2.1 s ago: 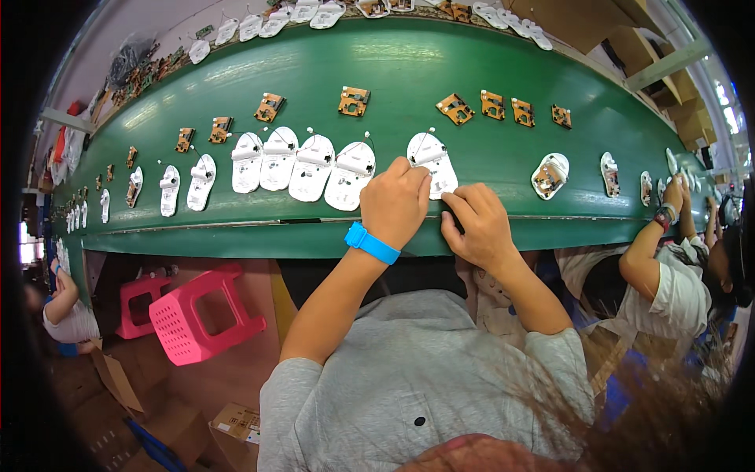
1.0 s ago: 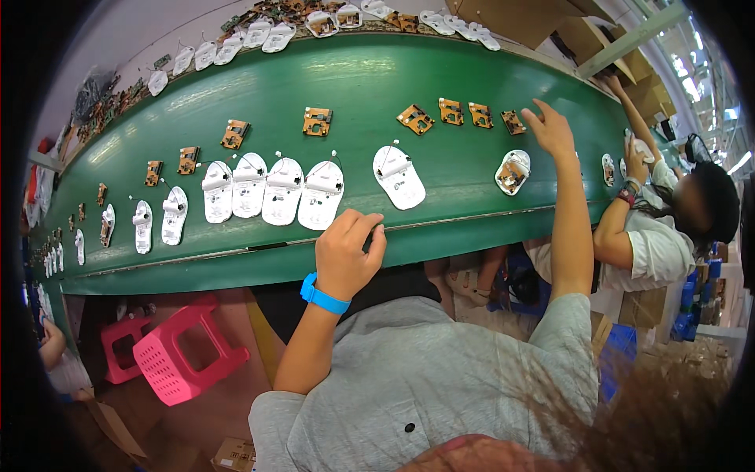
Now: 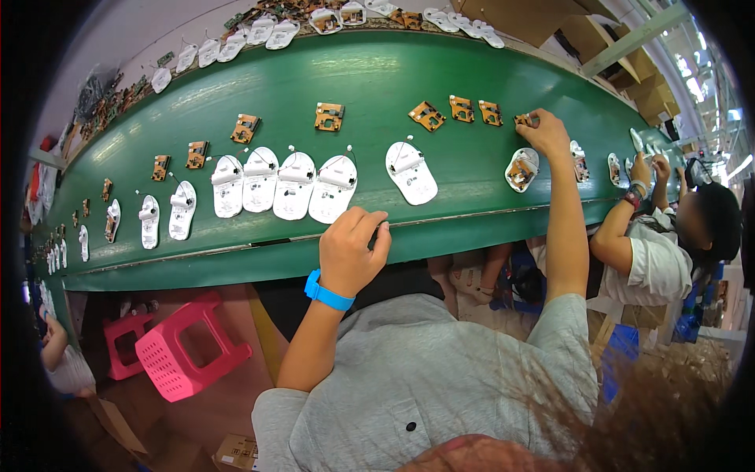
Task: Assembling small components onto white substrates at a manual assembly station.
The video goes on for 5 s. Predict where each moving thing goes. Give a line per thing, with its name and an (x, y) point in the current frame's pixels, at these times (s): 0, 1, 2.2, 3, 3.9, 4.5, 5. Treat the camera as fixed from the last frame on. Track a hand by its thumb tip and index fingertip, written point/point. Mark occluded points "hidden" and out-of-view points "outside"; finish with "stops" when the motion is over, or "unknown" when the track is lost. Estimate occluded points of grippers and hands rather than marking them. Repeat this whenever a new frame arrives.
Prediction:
white plastic mouse base: (412, 172) (412, 172) (409, 171) (412, 183) stops
orange circuit board: (525, 120) (426, 180) (416, 181) (412, 194) stops
left hand: (382, 226)/(383, 219) (403, 213)/(405, 207) (412, 229)/(413, 208) (396, 237)/(406, 208) (395, 241)/(413, 211) stops
right hand: (520, 130)/(532, 117) (444, 192)/(431, 167) (432, 197)/(414, 176) (455, 207)/(432, 194) (445, 215)/(424, 204) (445, 214)/(425, 202) (445, 200)/(429, 188)

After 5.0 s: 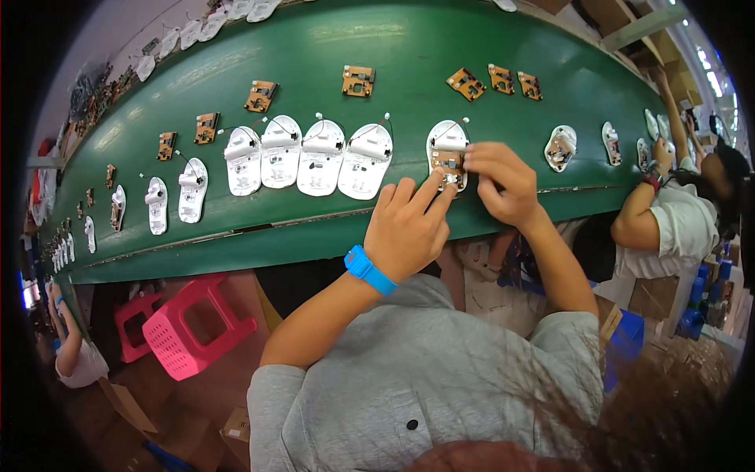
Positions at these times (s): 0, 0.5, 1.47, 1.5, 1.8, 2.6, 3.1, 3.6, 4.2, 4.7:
white plastic mouse base: (447, 156) (447, 154) (445, 155) (445, 154) (443, 156) (443, 154) (442, 155) (449, 154) (490, 154) (490, 154)
orange circuit board: (447, 166) (446, 164) (445, 170) (445, 170) (443, 171) (443, 169) (443, 167) (452, 168) (493, 168) (493, 168)
white plastic mouse base: (366, 162) (366, 162) (366, 162) (366, 162) (366, 162) (366, 162) (366, 162) (366, 162) (363, 162) (343, 161)
white plastic mouse base: (321, 157) (321, 157) (321, 157) (321, 157) (321, 157) (321, 157) (321, 157) (325, 153) (315, 152) (197, 175)
white plastic mouse base: (281, 151) (281, 151) (281, 151) (281, 151) (281, 151) (281, 151) (281, 151) (281, 151) (265, 145) (166, 183)
white plastic mouse base: (243, 160) (243, 160) (243, 160) (243, 160) (243, 160) (243, 160) (243, 160) (243, 160) (243, 160) (145, 206)
white plastic mouse base: (192, 190) (192, 190) (192, 190) (192, 190) (192, 190) (192, 190) (192, 190) (192, 190) (192, 190) (129, 227)
white plastic mouse base: (157, 205) (157, 205) (157, 205) (157, 205) (157, 205) (157, 205) (157, 205) (157, 205) (157, 205) (146, 254)
left hand: (435, 217)/(452, 185) (436, 218)/(454, 185) (438, 220)/(454, 187) (438, 220)/(453, 187) (437, 220)/(453, 188) (438, 220)/(455, 188) (437, 220)/(452, 190) (335, 197)/(340, 164) (331, 186)/(326, 151) (204, 197)/(198, 172)
right hand: (483, 175)/(468, 161) (466, 120)/(461, 115) (453, 154)/(443, 138) (453, 153)/(442, 137) (447, 152)/(433, 139) (450, 157)/(417, 133) (487, 163)/(479, 134) (442, 179)/(475, 142) (354, 193)/(353, 148) (354, 197)/(370, 140)

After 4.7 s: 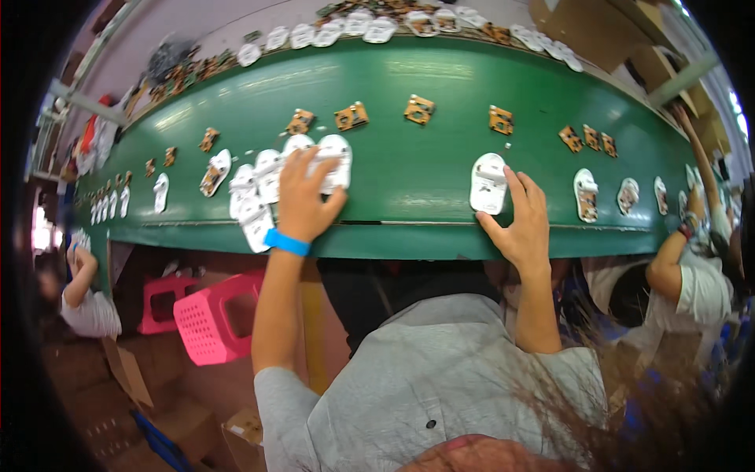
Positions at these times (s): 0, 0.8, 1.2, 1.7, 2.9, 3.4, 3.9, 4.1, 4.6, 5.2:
white plastic mouse base: (488, 183) (481, 180) (478, 187) stops
white plastic mouse base: (333, 164) (312, 168) stops
white plastic mouse base: (297, 162) (282, 164) stops
orange circuit board: (609, 144) (609, 144) (609, 144) (609, 144) (509, 119) stops
orange circuit board: (571, 138) (552, 128) (414, 90) (344, 93) stops
orange circuit board: (501, 119) (501, 119) (392, 100) (324, 109) stops
orange circuit board: (419, 110) (419, 110) (378, 117) (338, 132) stops
left hand: (334, 187)/(334, 161) (481, 213)/(492, 187) (479, 217)/(488, 194) (475, 217)/(473, 197) (452, 203)/(461, 191) (458, 200)/(462, 192) (454, 197)/(470, 194) (456, 200)/(473, 192) (446, 198)/(462, 191) (437, 200)/(453, 193)
right hand: (485, 215)/(507, 171) (546, 133)/(567, 117) (402, 94)/(429, 70) (421, 88)/(409, 70) (513, 131)/(511, 110) (511, 130)/(509, 110) (509, 126)/(508, 110) (510, 128)/(508, 109) (511, 127)/(513, 101) (513, 133)/(515, 98)

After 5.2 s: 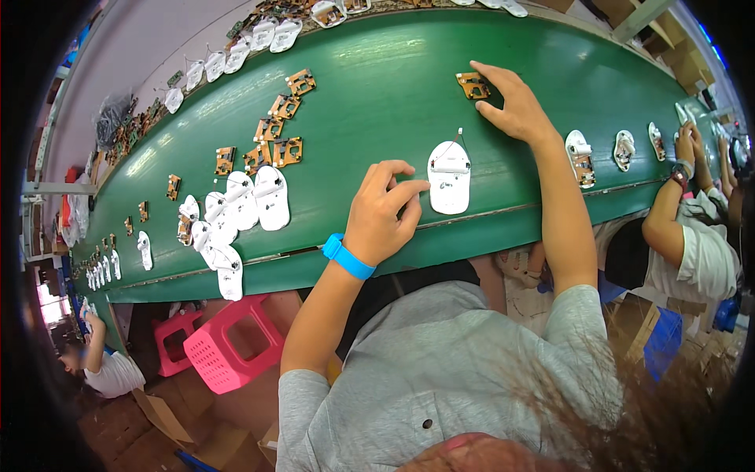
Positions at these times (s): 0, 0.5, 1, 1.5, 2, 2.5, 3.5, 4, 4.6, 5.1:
white plastic mouse base: (448, 177) (448, 177) (447, 170) (456, 170) (469, 176) (454, 173) stops
orange circuit board: (473, 85) (487, 144) (493, 152) (495, 158) (506, 161) (489, 180) (458, 189) stops
left hand: (411, 197)/(426, 186) (416, 207)/(422, 193) (464, 195)/(443, 193) (463, 198)/(456, 195) (474, 204)/(469, 200) (425, 205)/(411, 214) (442, 235)/(445, 217) (440, 239)/(449, 213) (437, 245)/(459, 210) (453, 235)/(462, 207)
right hand: (481, 102)/(475, 63) (496, 166)/(496, 128) (496, 174)/(506, 144) (501, 180)/(511, 149) (510, 179)/(521, 150) (497, 198)/(509, 166) (466, 211)/(461, 181) (494, 212)/(476, 195) (487, 207)/(473, 196) (491, 205)/(474, 197)

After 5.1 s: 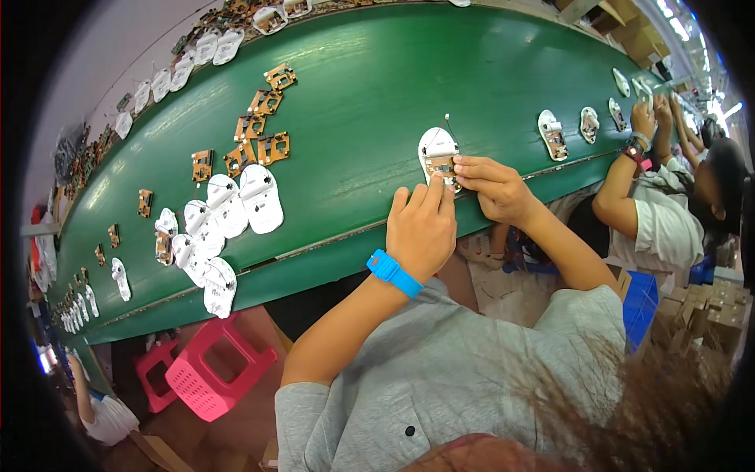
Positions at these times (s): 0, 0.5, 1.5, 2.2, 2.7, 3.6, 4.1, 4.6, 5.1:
white plastic mouse base: (552, 135) (552, 135) (552, 135) (552, 135) (552, 135) (552, 135) (552, 135) (459, 158) (443, 165)
orange circuit board: (556, 143) (556, 143) (556, 143) (556, 143) (556, 143) (556, 143) (556, 143) (460, 172) (430, 189)
white plastic mouse base: (440, 162) (451, 160) (445, 161) (451, 159) (455, 156) (455, 155) (455, 153) (557, 137) (557, 137)
orange circuit board: (441, 170) (456, 167) (445, 171) (456, 167) (461, 164) hidden hidden (560, 145) (560, 145)
left hand: (444, 216)/(450, 187) (449, 215)/(454, 187) (444, 228)/(450, 188) (441, 222)/(452, 186) (441, 221)/(454, 183) (441, 221)/(452, 185) (442, 220)/(455, 181) (439, 311)/(462, 253) outside
right hand: (475, 183)/(459, 177) (486, 183)/(467, 176) (462, 201)/(441, 171) (454, 124)/(449, 124) (461, 145)/(453, 141) (446, 167)/(428, 152) (443, 160)/(422, 141) (451, 169)/(430, 138) (298, 200)/(275, 188)

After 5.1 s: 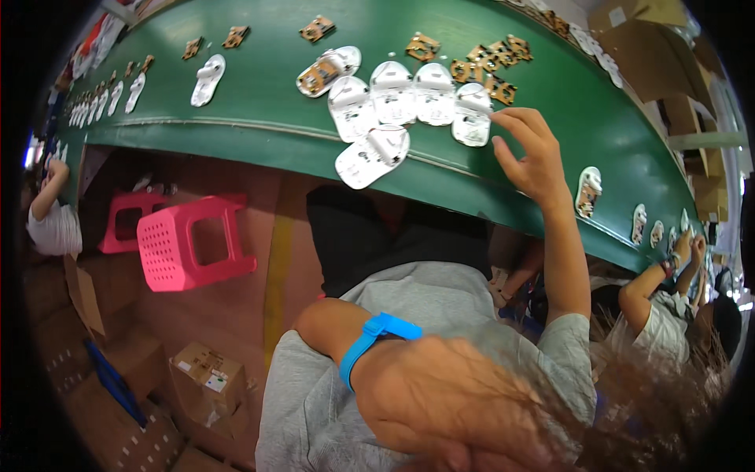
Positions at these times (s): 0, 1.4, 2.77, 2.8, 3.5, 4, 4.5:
white plastic mouse base: (472, 114) (515, 150) (512, 151) (512, 151) (519, 148) stops
orange circuit board: (500, 90) (500, 90) (501, 91) (499, 91) (540, 109) (562, 145) (522, 157)
left hand: (433, 438)/(536, 402) (513, 182)/(505, 148) (503, 171)/(500, 169) (503, 170)/(500, 169) (500, 166)/(485, 164) (482, 170)/(475, 168) (488, 178)/(494, 171)
right hand: (500, 140)/(495, 117) (548, 121)/(547, 117) (506, 102)/(507, 87) (503, 102)/(505, 87) (541, 129)/(535, 99) (557, 173)/(566, 144) (517, 185)/(522, 153)

